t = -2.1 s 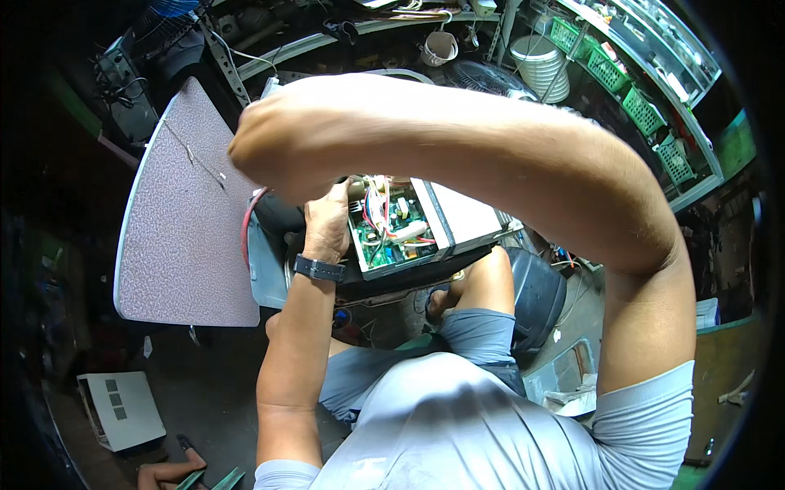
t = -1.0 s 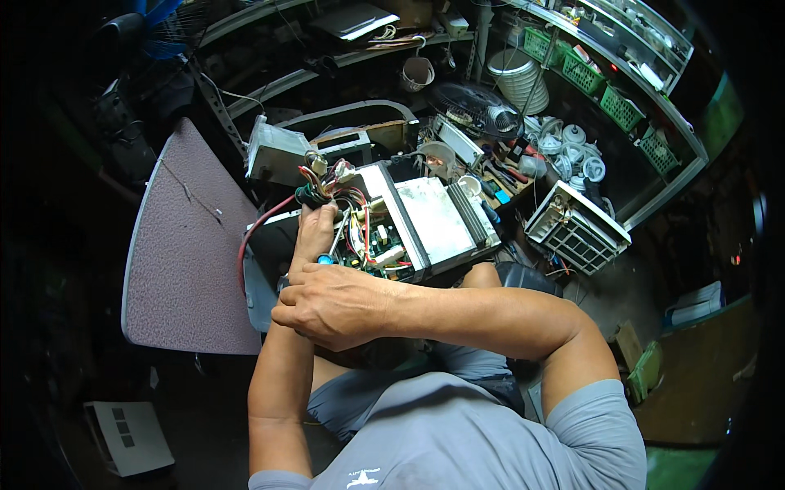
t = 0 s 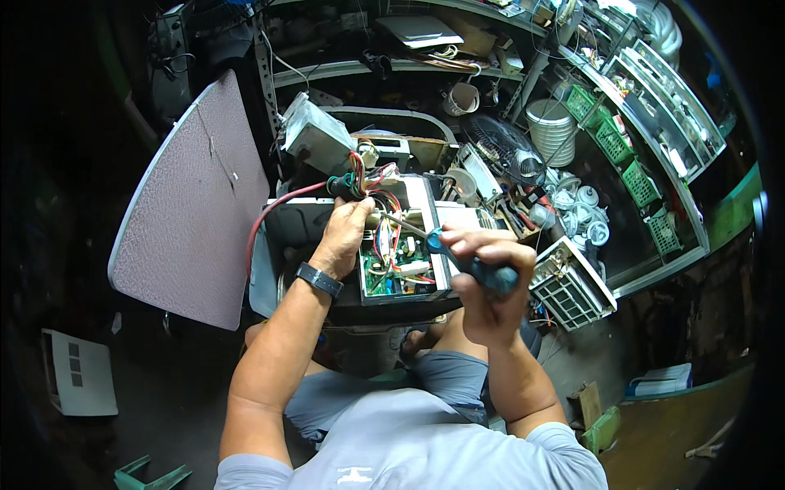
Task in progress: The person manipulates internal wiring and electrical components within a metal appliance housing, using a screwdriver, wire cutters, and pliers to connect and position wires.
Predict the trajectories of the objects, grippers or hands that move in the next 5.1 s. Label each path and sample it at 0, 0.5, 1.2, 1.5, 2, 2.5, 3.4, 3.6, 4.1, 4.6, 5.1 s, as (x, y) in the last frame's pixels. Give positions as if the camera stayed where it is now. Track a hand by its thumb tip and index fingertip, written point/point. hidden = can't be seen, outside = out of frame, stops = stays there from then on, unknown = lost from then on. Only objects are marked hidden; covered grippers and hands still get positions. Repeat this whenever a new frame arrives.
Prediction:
teal-handled screwdriver: (459, 252) (572, 215) (367, 172) (370, 191) (363, 204) (364, 207) (402, 207) (417, 247) (433, 203) (367, 184) (361, 187)
bundle of colored wires with white connectors: (363, 191) (367, 186) (342, 195) (338, 218) (341, 218) (340, 210) (348, 198) (361, 197) (383, 201) (342, 203) (338, 204)
left hand: (370, 200)/(381, 215) (366, 198)/(361, 212) (323, 180)/(324, 178) (322, 245)/(322, 236) (338, 225)/(340, 232) (340, 218)/(346, 215) (318, 193)/(324, 203) (342, 175)/(347, 157) (370, 194)/(389, 176) (331, 201)/(329, 192) (330, 200)/(328, 193)
right hand: (457, 275)/(490, 247) (547, 202)/(559, 197) (361, 192)/(353, 176) (362, 213)/(356, 203) (360, 227)/(345, 212) (360, 227)/(344, 201) (396, 220)/(381, 202) (411, 259)/(380, 236) (412, 223)/(416, 211) (358, 211)/(347, 195) (344, 211)/(343, 204)

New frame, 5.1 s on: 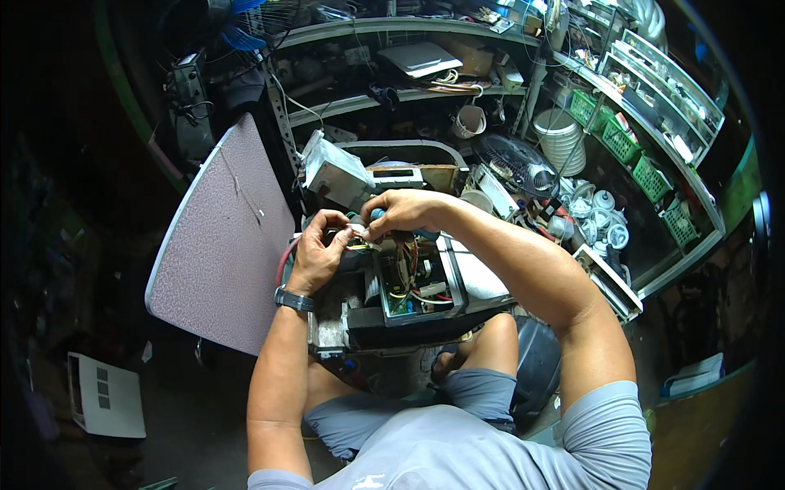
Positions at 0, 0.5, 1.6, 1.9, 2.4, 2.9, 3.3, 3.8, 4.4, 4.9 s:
teal-handled screwdriver: (379, 217) (389, 217) (400, 242) (420, 270) (490, 259) (423, 225) (373, 207) (401, 184) (364, 217) (401, 215)
bundle of colored wires with white connectors: (359, 234) (368, 240) (361, 236) (376, 236) (387, 230) (359, 235) (358, 231) (366, 232) (353, 230) (366, 226)
left hand: (351, 231)/(349, 224) (363, 243)/(359, 236) (340, 238)/(343, 230) (360, 233)/(353, 224) (383, 218)/(388, 208) (344, 237)/(345, 231) (351, 241)/(349, 230) (341, 232)/(341, 233) (346, 231)/(346, 222) (331, 219)/(332, 219)
right hand: (365, 240)/(364, 233) (377, 239)/(376, 238) (397, 253)/(385, 241) (416, 279)/(384, 253) (416, 286)/(404, 267) (400, 242)/(413, 235) (363, 231)/(361, 213) (393, 200)/(391, 189) (361, 235)/(360, 219) (396, 227)/(397, 211)

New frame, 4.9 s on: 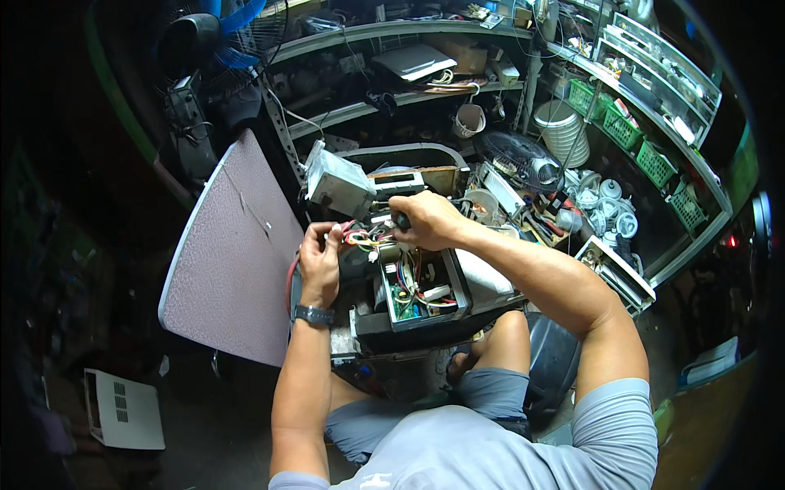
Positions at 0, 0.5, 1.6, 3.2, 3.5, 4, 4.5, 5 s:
teal-handled screwdriver: (401, 220) (426, 266) (417, 214) (415, 214) (409, 205) (415, 219) (393, 225) (586, 193)
bundle of colored wires with white connectors: (367, 234) (384, 237) (364, 240) (370, 232) (366, 230) (369, 221) (364, 224) (376, 209)
left hand: (333, 229)/(333, 229) (376, 234)/(386, 202) (336, 244)/(340, 221) (342, 222)/(340, 211) (356, 236)/(351, 233) (347, 203)/(344, 213) (354, 203)/(343, 197) (354, 250)/(358, 254)
right hand: (397, 233)/(396, 217) (419, 273)/(400, 263) (404, 240)/(399, 229) (406, 230)/(397, 220) (398, 219)/(395, 210) (412, 231)/(406, 227) (395, 239)/(387, 230) (583, 177)/(585, 157)

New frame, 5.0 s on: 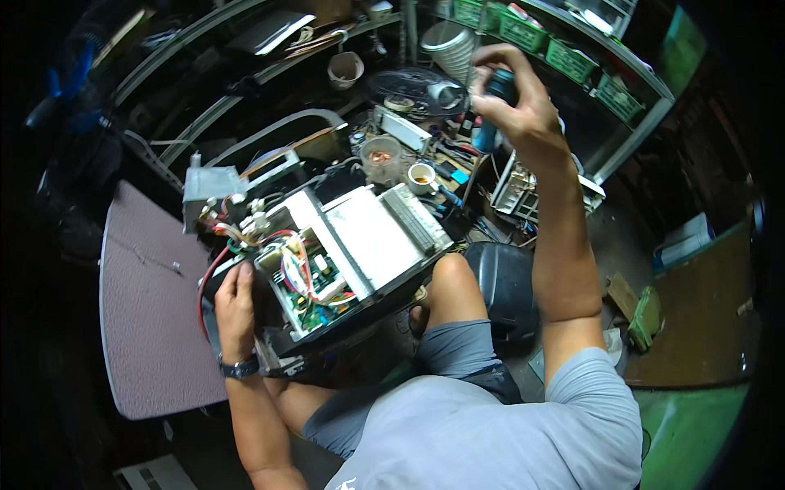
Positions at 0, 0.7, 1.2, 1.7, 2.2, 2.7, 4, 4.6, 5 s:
teal-handled screwdriver: (492, 110) (445, 196) stops
light-blue-handled pliers: hidden (463, 270) (421, 274) (443, 267) stops
black hard case with hinged lid: (505, 292) (505, 292) (505, 292) (505, 292) (505, 292) (505, 292) (551, 285) (517, 271) (518, 260)
left hand: (245, 267)/(254, 266) (263, 335)/(250, 315) (259, 332)/(232, 313) (226, 344)/(207, 324) (421, 183)/(410, 170) (424, 205)/(419, 192) (531, 255)/(541, 237) (507, 266)/(529, 242) (512, 260)/(533, 238)
right hand: (473, 97)/(470, 70) (470, 264)/(478, 266) (426, 267)/(427, 266) (465, 299)/(461, 296) (481, 330)/(483, 328) (483, 337)/(482, 344) (545, 298)/(541, 296) (521, 277)/(515, 275) (530, 290)/(526, 291)

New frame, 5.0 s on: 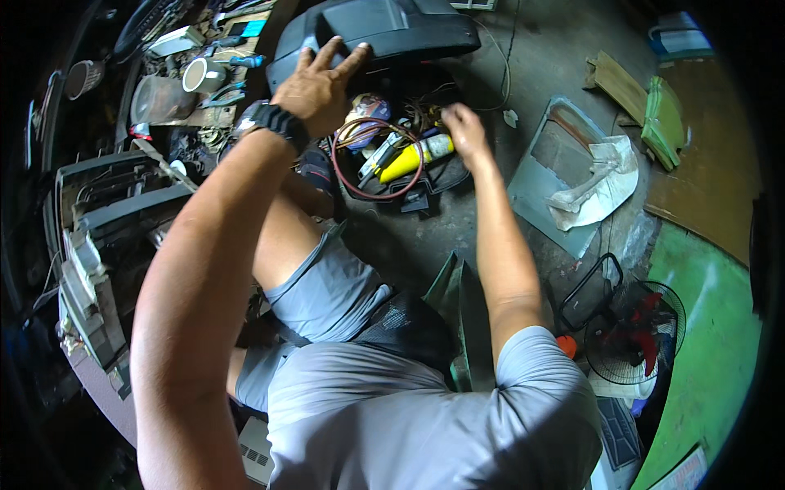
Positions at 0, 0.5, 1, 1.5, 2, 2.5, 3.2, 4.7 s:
bundle of colored wires with white connectors: (55, 326) (55, 326) (55, 326) (55, 326) (55, 326) (76, 319) (76, 329) (77, 327)
black hard case with hinged lid: (386, 80) (382, 69) (388, 74) (360, 177) (314, 175) stops
blue-handled scissors: hidden hidden (461, 148) (433, 165) (79, 383) (82, 343) (74, 315) (78, 302)
left hand: (344, 95)/(363, 42) (338, 89)/(375, 40) (390, 118)/(387, 71) (255, 216)/(279, 153) (103, 380)/(99, 371) (82, 302)/(104, 293) (79, 313)/(84, 299) (82, 323)/(86, 296)
right hand: (441, 112)/(439, 115) (429, 146)/(433, 124) (464, 146)/(467, 135) (459, 194)/(436, 138) (65, 404)/(68, 368) (87, 355)/(69, 329) (81, 333)/(83, 306) (94, 318)/(74, 292)

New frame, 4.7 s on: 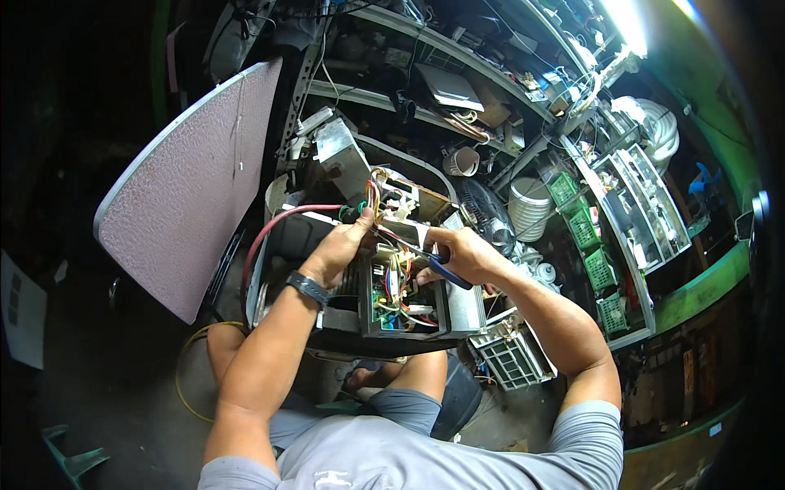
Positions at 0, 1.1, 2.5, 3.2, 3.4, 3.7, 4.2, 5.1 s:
blue-handled scissors: (434, 261) (434, 248) (442, 424) (445, 399) (455, 402) (447, 401) (464, 402) (464, 402)
left hand: (367, 208)/(385, 225) (460, 251)/(478, 264) (314, 256)/(313, 253) (194, 411)/(193, 412) (199, 409)/(198, 413) (186, 320)/(189, 313) (371, 223)/(366, 227) (372, 219)/(373, 221)
right hand: (419, 279)/(433, 251) (427, 266)/(432, 243) (436, 417)/(449, 423) (444, 398)/(455, 397) (447, 402)/(458, 399) (444, 403)/(453, 401) (467, 294)/(470, 283) (447, 202)/(445, 203)

